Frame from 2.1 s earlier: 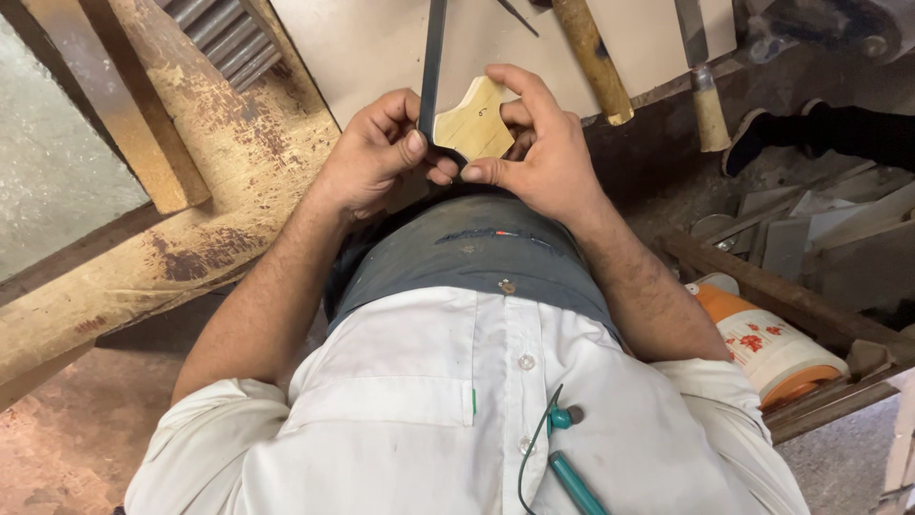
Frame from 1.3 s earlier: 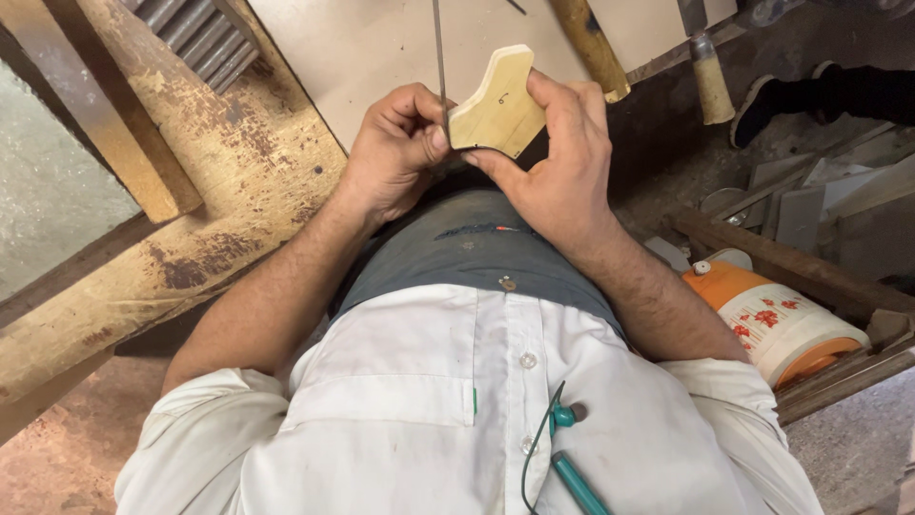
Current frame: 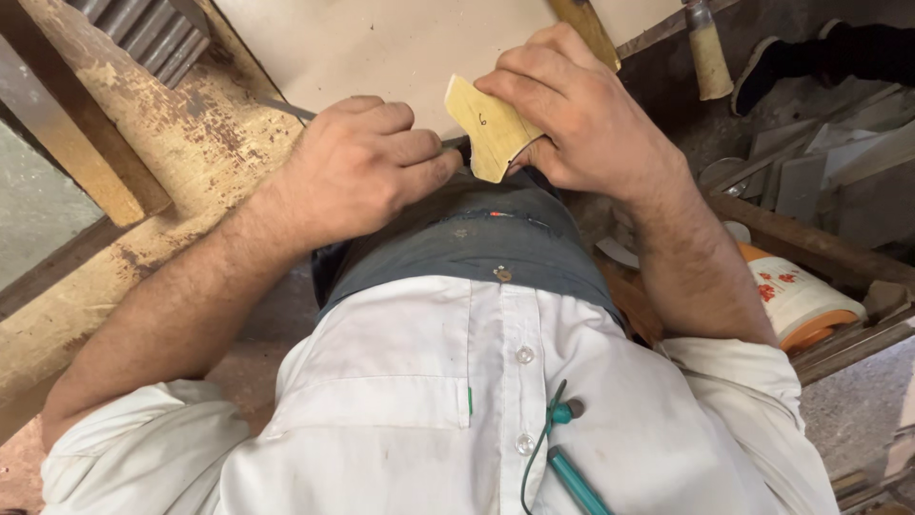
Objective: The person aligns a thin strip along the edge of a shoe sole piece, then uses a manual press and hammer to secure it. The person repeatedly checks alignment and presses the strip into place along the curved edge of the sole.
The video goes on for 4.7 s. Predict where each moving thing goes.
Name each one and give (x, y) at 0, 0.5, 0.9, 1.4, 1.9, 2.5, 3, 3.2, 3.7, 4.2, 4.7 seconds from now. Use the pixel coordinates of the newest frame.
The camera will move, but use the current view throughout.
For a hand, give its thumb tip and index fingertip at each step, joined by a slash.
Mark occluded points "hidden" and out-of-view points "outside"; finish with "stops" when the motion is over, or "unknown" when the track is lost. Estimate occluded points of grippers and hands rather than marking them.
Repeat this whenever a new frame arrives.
yellow wooden sole template: (489, 126) (455, 124) (428, 124) (536, 447) stops
thin bent dark metal strip: (303, 114) (290, 139) (283, 149) (501, 39) outside outside outside outside outside outside (364, 185)
long steel press lever: hidden hidden hidden outside (815, 260) (815, 300) (796, 304) (800, 306) (814, 305) (808, 279) (901, 243)
left hand: (431, 183)/(453, 156) (417, 195)/(443, 171) (402, 181)/(437, 159) (414, 103)/(461, 83) outside outside outside outside outside outside (304, 196)/(339, 182)
right hand: (515, 154)/(486, 83) (494, 150)/(456, 87) (478, 130)/(433, 81) (676, 134)/(779, 79) (741, 209)/(762, 209) (757, 272)/(764, 259) (743, 276)/(739, 263) (744, 271)/(747, 259) (754, 274)/(759, 261) (727, 238)/(752, 240) (573, 158)/(601, 132)

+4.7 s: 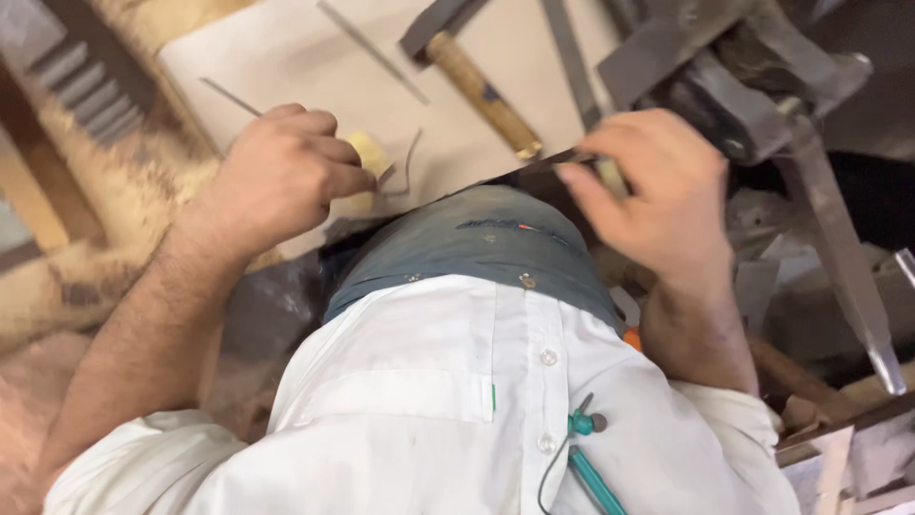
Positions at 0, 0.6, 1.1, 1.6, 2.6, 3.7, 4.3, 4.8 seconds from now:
yellow wooden sole template: (365, 160) (382, 125) (393, 95) (395, 83) (408, 227) stops
thin bent dark metal strip: (389, 186) (368, 100) (395, 70) (405, 67) outside outside outside outside
long steel press lever: (844, 250) (844, 250) hidden hidden (839, 219) (791, 310) (796, 309) (800, 312)
left hand: (336, 189)/(368, 181) (386, 186)/(372, 129) (402, 150)/(389, 85) (400, 119)/(391, 83) outside outside outside outside
right hand: (571, 168)/(594, 145) (423, 157)/(396, 89) (420, 141)/(428, 72) (431, 118)/(444, 77) (748, 191)/(817, 166) (740, 291)/(761, 288) (744, 295)/(763, 285) (754, 297)/(772, 280)

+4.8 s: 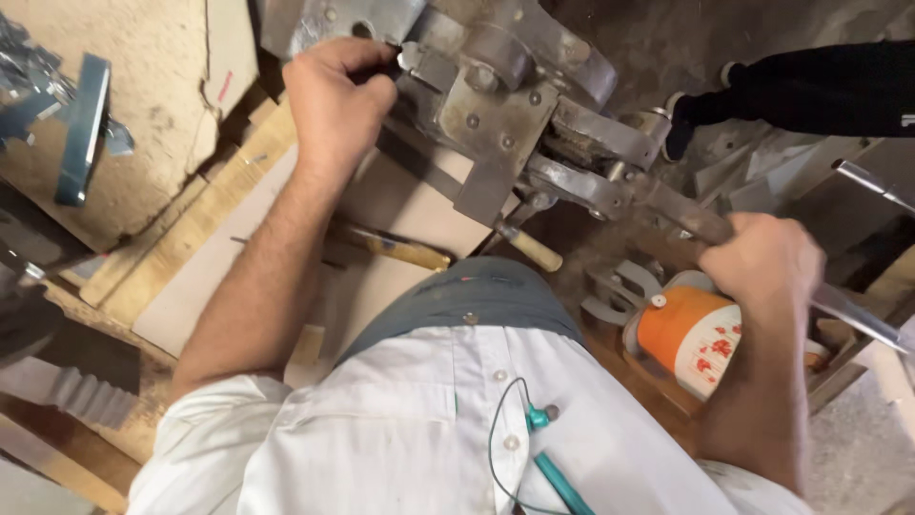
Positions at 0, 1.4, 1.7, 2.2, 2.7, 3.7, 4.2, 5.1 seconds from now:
yellow wooden sole template: (306, 353) (306, 353) (306, 353) (306, 353) (306, 353) (204, 230) (218, 223) (259, 326)
thin bent dark metal strip: (399, 49) (413, 53) (418, 48) (311, 156) (231, 235) (270, 227) (275, 209) (331, 83)
long steel press lever: (761, 262) (773, 252) (778, 248) (764, 214) (662, 183) hidden hidden (733, 186)
left hand: (375, 81)/(382, 55) (368, 104)/(396, 65) (360, 117)/(395, 73) (278, 221)/(299, 169) (234, 275)/(226, 244) (292, 270)/(261, 205) (293, 227)/(274, 207) (305, 119)/(309, 107)
right hand: (719, 257)/(733, 232) (724, 250)/(735, 227) (725, 245)/(735, 222) (672, 175)/(723, 141) (335, 261)/(327, 226) (328, 211)/(290, 174) (330, 211)/(290, 174) (680, 173)/(715, 160)

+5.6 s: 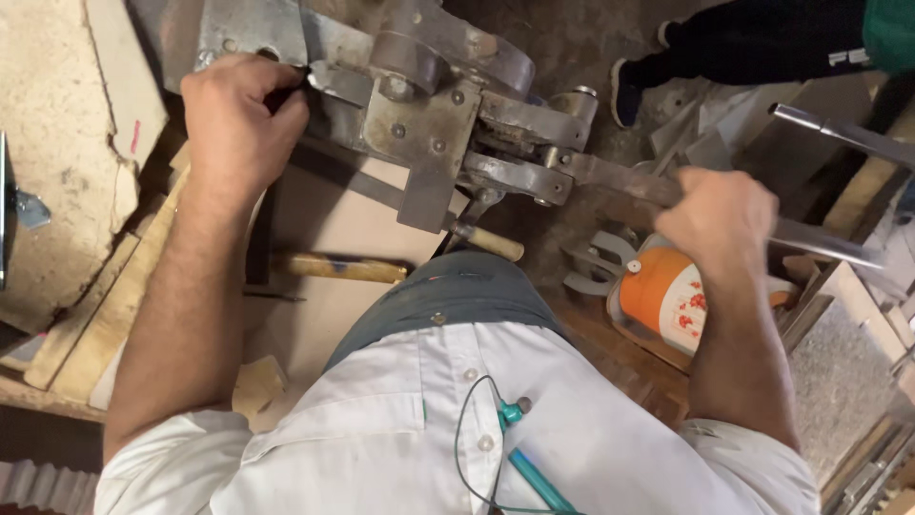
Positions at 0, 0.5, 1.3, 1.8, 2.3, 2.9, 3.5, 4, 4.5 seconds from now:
yellow wooden sole template: (260, 389) (260, 389) (260, 389) (260, 389) (260, 389) (159, 283) (171, 264) (178, 259) (185, 252)
thin bent dark metal strip: (307, 64) (315, 60) (320, 65) (300, 129) (173, 288) (217, 271) (224, 256) (223, 242) (217, 230)
long steel press lever: (722, 212) (740, 205) (734, 197) (727, 185) (665, 183) (665, 183) hidden hidden hidden
left hand: (288, 96)/(295, 77) (284, 100)/(295, 77) (278, 120)/(301, 77) (260, 208)/(280, 143) (192, 318)/(151, 281) (261, 296)/(198, 244) (244, 268)/(213, 241) (241, 258)/(223, 241) (242, 245)/(229, 238)
right hand: (666, 213)/(680, 197) (681, 205)/(690, 180) (680, 191)/(687, 169) (639, 176)/(685, 156) (334, 273)/(309, 241) (259, 257)/(217, 214) (269, 248)/(228, 201) stops

